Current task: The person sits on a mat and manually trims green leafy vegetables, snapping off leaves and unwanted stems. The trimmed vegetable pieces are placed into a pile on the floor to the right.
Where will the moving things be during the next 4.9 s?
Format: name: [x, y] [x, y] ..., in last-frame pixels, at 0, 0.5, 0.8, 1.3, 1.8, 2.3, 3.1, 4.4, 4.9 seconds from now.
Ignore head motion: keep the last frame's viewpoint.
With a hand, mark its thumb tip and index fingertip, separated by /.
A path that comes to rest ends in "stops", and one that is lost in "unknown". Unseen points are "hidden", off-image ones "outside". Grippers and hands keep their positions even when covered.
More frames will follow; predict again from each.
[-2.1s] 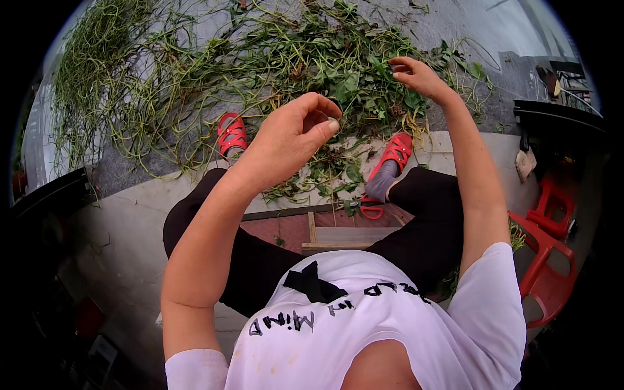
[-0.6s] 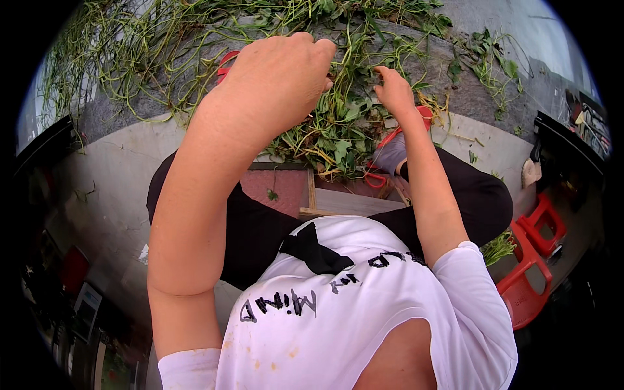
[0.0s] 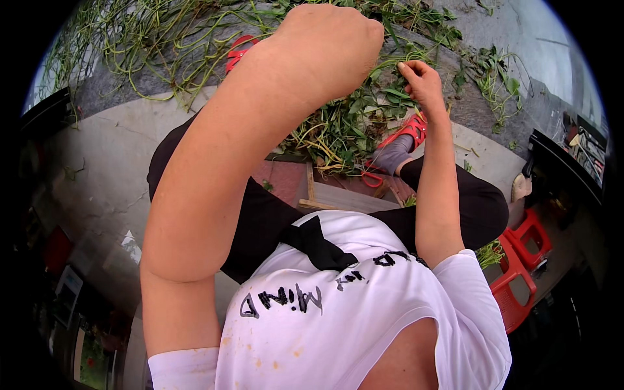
small bunch of leafy green stems: [392, 62] [439, 67] [459, 54] [417, 53] [413, 20] [298, 12] [330, 31] hidden [313, 52]
left hand: [358, 54]/[353, 44] [391, 59]/[398, 42] [422, 64]/[400, 59] [407, 48]/[394, 42] outside unknown
right hand: [399, 66]/[399, 69] [490, 94]/[479, 81] [526, 100]/[518, 82] [426, 56]/[427, 46] [416, 46]/[401, 46] [369, 87]/[375, 85] [400, 66]/[396, 69] [357, 59]/[356, 56] [388, 23]/[380, 28]

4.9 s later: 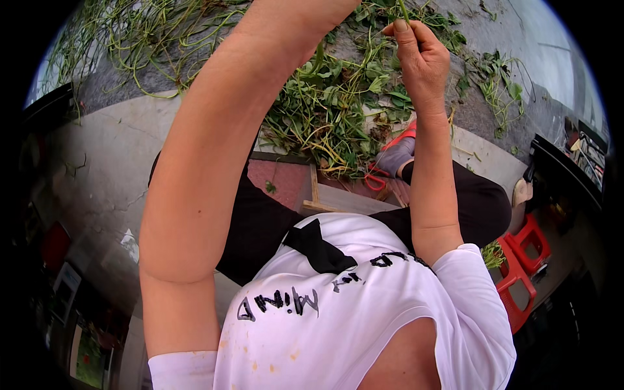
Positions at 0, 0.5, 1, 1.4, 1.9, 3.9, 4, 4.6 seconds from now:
small bunch of leafy green stems: [318, 57] [368, 5] [302, 32] [360, 8] outside outside outside outside
right hand: [392, 25]/[383, 30] [360, 5]/[353, 7] [340, 98]/[341, 94] [379, 31]/[379, 15] [356, 26]/[359, 16] [385, 79]/[386, 76] [383, 71]/[383, 67] outside

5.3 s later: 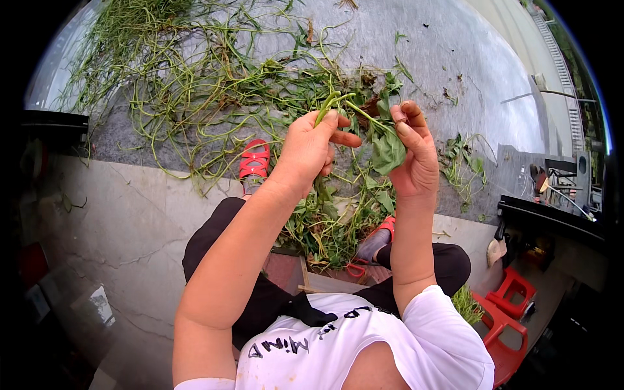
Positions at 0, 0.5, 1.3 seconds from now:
small bunch of leafy green stems: [339, 105] [344, 115] [317, 107]
left hand: [335, 111]/[343, 123] [349, 109]/[351, 128] [334, 97]/[319, 113]
right hand: [398, 127]/[405, 106] [385, 132]/[394, 114] [370, 157]/[370, 154]

